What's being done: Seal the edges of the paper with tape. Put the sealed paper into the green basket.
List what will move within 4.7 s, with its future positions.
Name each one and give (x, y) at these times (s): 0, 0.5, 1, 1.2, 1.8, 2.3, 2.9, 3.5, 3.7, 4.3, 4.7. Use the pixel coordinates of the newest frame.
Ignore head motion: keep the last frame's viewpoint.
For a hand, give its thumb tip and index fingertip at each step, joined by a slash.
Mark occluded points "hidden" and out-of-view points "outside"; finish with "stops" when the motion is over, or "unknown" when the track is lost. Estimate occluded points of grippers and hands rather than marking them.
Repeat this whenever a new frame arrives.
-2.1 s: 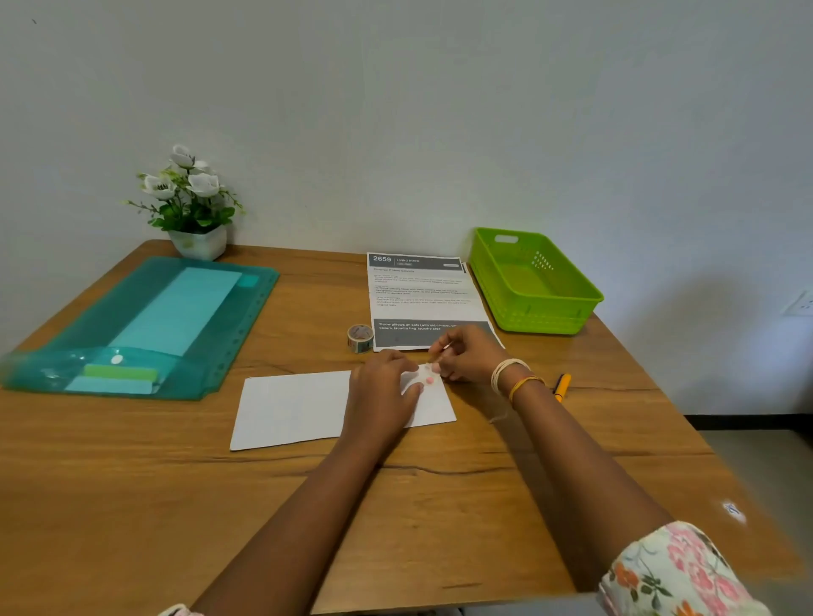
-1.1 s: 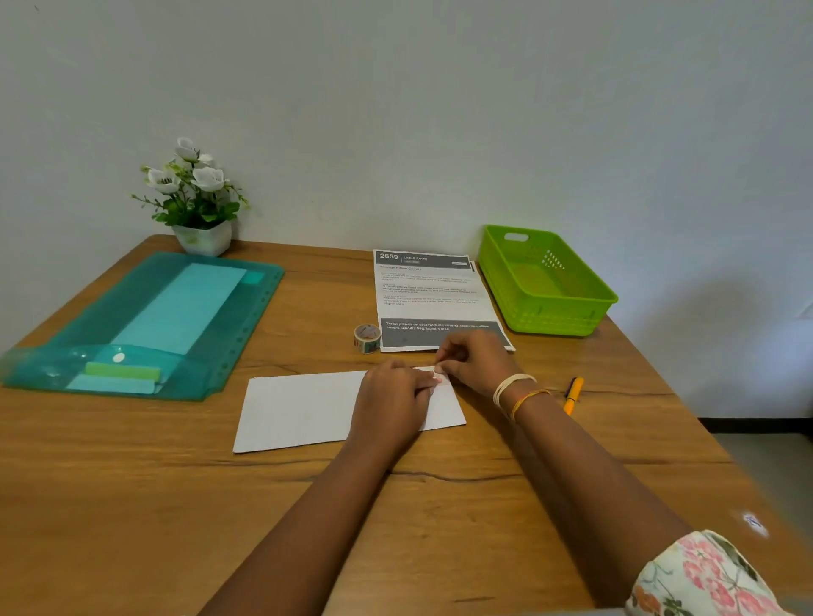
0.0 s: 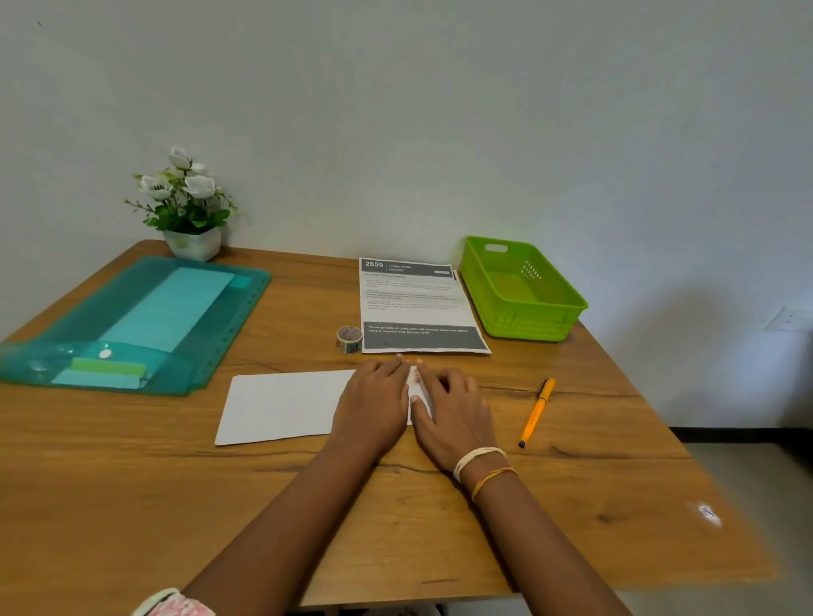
white envelope: (333, 404) (333, 404) (333, 402) (332, 404) (345, 406) (385, 434) (435, 312) (531, 259) (528, 267) (509, 284) (524, 292)
small piece of patterned tape: (415, 375) (419, 373) (414, 375) (411, 373) (413, 358) (421, 340) (391, 245) (510, 225) hidden hidden hidden
left hand: (405, 380)/(408, 354) (409, 380)/(413, 360) (405, 385)/(409, 372) (406, 389)/(403, 363) (387, 411)/(352, 363) (411, 392)/(401, 391) (427, 288)/(414, 288) (525, 290)/(513, 286) (522, 285)/(506, 280) (444, 303)/(456, 302) (361, 341)/(360, 309)
right hand: (415, 395)/(420, 360) (417, 398)/(417, 368) (419, 397)/(419, 368) (420, 399)/(431, 367) (439, 380)/(421, 351) (451, 377)/(450, 368) (472, 347)/(471, 361) (553, 278)/(550, 281) (548, 281)/(551, 283) (520, 285)/(528, 280) (383, 352)/(393, 324)

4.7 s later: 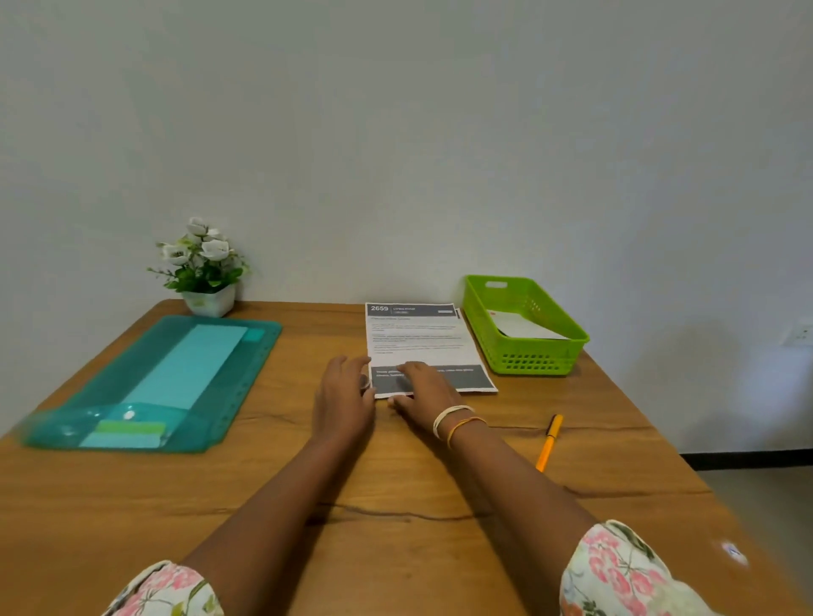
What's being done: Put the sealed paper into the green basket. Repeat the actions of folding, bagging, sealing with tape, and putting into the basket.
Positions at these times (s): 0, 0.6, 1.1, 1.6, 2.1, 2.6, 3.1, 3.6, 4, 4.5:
small tape roll: (363, 381) (344, 369) (337, 372) stops
printed sheet numbered 2659: (422, 345) (418, 344) (387, 360) (360, 470) (356, 472) (354, 451) (357, 446) (360, 450) (375, 443) (383, 451)
left hand: (369, 388)/(366, 357) (351, 376)/(345, 346) (312, 373)/(322, 368) (282, 401)/(294, 421) (292, 425)/(278, 412) (279, 411)/(255, 380) (250, 403)/(265, 405) (289, 417)/(316, 412) (311, 424)/(307, 397) (310, 420)/(307, 398)
right hand: (391, 397)/(399, 368) (411, 381)/(411, 384) (452, 415)/(432, 401) (471, 468)/(457, 485) (366, 434)/(368, 435) (365, 447)/(381, 415) (369, 441)/(387, 409) (369, 441)/(386, 410) (369, 441)/(386, 411) (334, 461)/(338, 438)

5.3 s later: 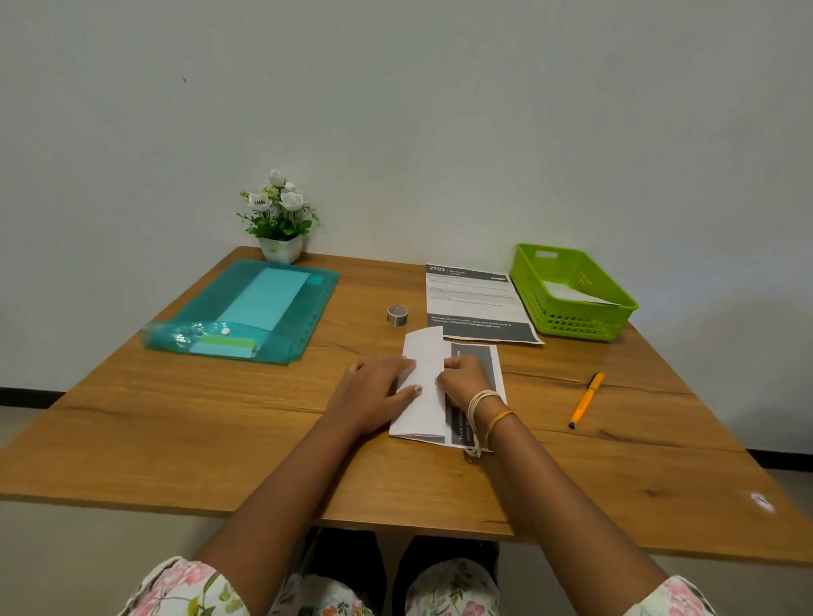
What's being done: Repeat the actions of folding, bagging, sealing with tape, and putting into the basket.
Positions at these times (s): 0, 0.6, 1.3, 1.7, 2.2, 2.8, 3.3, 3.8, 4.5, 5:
printed sheet numbered 2659: (442, 389) (455, 387) (453, 383) (454, 384) (447, 383) (448, 385) (454, 390) (446, 383) (432, 377) (440, 362)
left hand: (419, 381)/(413, 355) (414, 388)/(415, 356) (424, 366)/(425, 336) (420, 361)/(406, 334) (398, 346)/(406, 350) (402, 362)/(403, 369) (448, 366)/(450, 368) (429, 388)/(434, 358) (384, 372)/(380, 343) (321, 358)/(310, 327)
right hand: (444, 379)/(437, 378) (422, 383)/(426, 360) (421, 408)/(430, 369) (431, 421)/(438, 387) (428, 415)/(434, 384) (429, 411)/(433, 390) (456, 370)/(450, 374) (454, 374)/(432, 350) (471, 384)/(480, 358) (422, 369)/(433, 343)

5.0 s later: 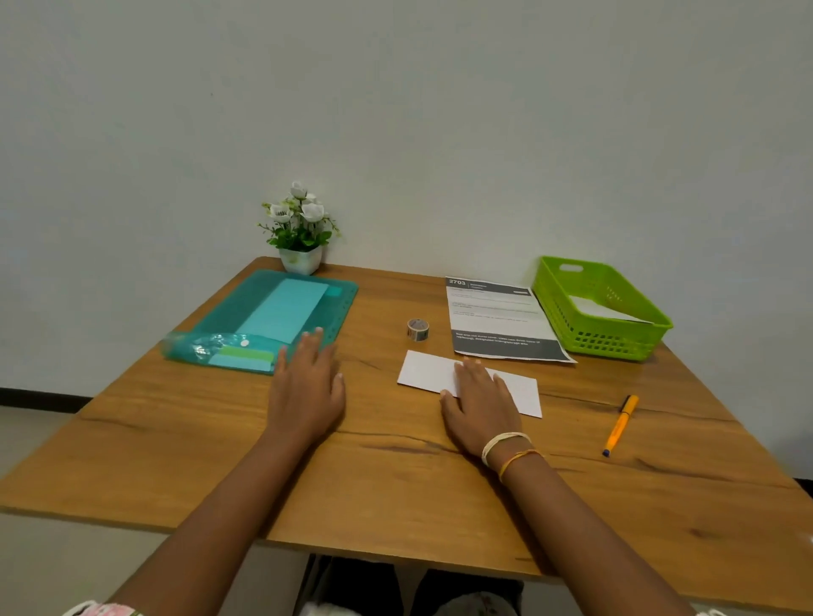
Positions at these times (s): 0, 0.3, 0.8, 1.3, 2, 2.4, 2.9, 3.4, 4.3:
teal plastic folder: (272, 320) (272, 320) (303, 327) (306, 334) (310, 335) (314, 335) (315, 335) (308, 332) (284, 324)
white envelope: (277, 318) (277, 318) (277, 318) (277, 318) (302, 321) (301, 322) (294, 335) (349, 298) (341, 336)
left hand: (340, 373)/(330, 341) (334, 371)/(313, 349) (273, 346)/(282, 327) (296, 386)/(301, 353) (279, 358)/(279, 352) (283, 362)/(284, 355) (295, 377)/(289, 354) (292, 372)/(289, 351) (286, 367)/(269, 322)
right hand: (444, 387)/(455, 359) (353, 365)/(355, 343) (327, 374)/(327, 337) (345, 405)/(333, 395) (327, 363)/(329, 365) (326, 376)/(333, 374) (323, 370)/(331, 357) (401, 245)/(392, 244) (386, 390)/(381, 380)

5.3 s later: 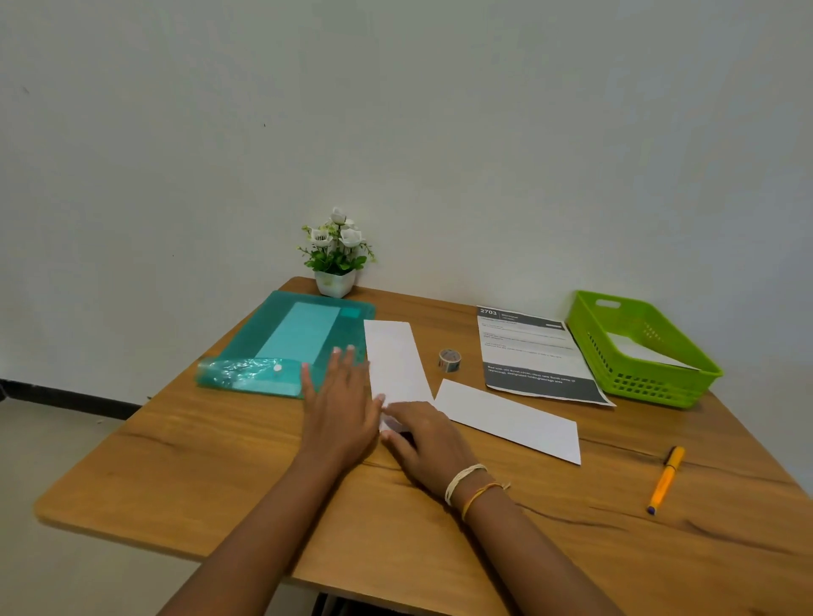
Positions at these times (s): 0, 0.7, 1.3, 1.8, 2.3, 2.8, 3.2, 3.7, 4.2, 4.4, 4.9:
printed sheet numbered 2659: (508, 419) (509, 443) (521, 445) stops
white envelope: (396, 367) (398, 374) (402, 376) (404, 353) (398, 380) (401, 378) (411, 381) (413, 377) (396, 375) (394, 376) (399, 368)
left hand: (381, 391)/(367, 360) (433, 431)/(422, 396) (417, 399)/(420, 391) (379, 378)/(380, 366) (397, 397)/(403, 391) (392, 394)/(405, 390) (393, 388)/(409, 389) (387, 382)/(414, 383) (399, 369)/(420, 381) (403, 371)/(420, 378) (406, 379)/(418, 383)
right hand: (386, 426)/(384, 409) (475, 428)/(510, 412) (420, 401)/(440, 407) (437, 383)/(430, 367) (414, 426)/(411, 411) (410, 428)/(405, 403) (404, 424)/(404, 400) (414, 422)/(409, 401) (412, 416)/(410, 398) (408, 415)/(411, 404) (414, 420)/(421, 399)

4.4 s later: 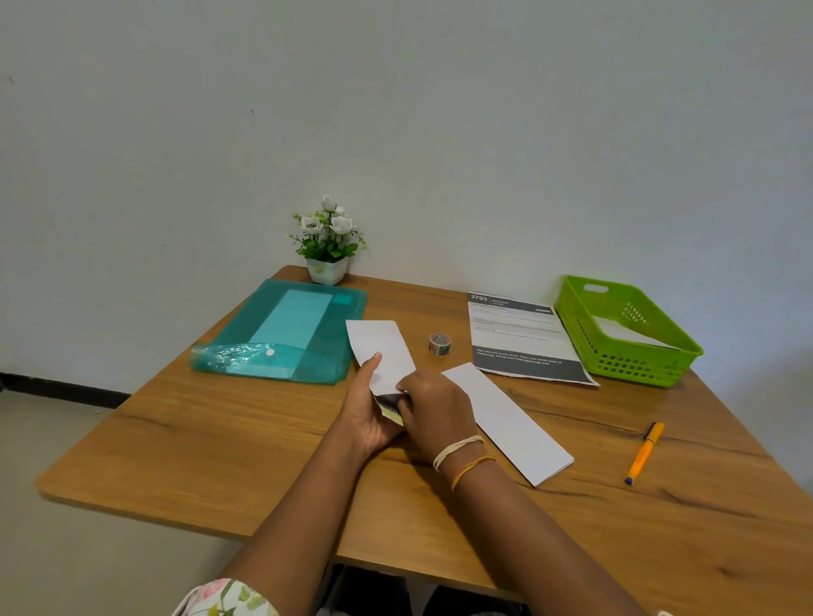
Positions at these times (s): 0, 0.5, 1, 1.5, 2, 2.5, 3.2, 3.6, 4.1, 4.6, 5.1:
printed sheet numbered 2659: (503, 420) (503, 420) (496, 414) (489, 426) (464, 417) (441, 434) (408, 400) (404, 396) (403, 394) hidden hidden
white envelope: (384, 358) (388, 350) (381, 367) (368, 348) (373, 345) (383, 348) (381, 347) (386, 350) (387, 355) (402, 360) (404, 364)
left hand: (391, 352)/(408, 360) (394, 359)/(406, 364) (382, 349)/(408, 369) (359, 334)/(393, 349) (360, 331)/(393, 346) (373, 333)/(409, 356) (369, 335)/(408, 352) (375, 335)/(414, 357) (378, 336)/(413, 361) (404, 352)/(423, 365) (403, 372)/(377, 361)
right hand: (396, 394)/(399, 384) (403, 399)/(409, 378) (461, 371)/(479, 362) (469, 405)/(485, 406) (454, 419)/(447, 419) (414, 404)/(415, 414) (411, 386)/(410, 396) (412, 394)/(406, 400) (407, 394)/(430, 400) (419, 421)/(410, 383) (420, 426)/(414, 392)

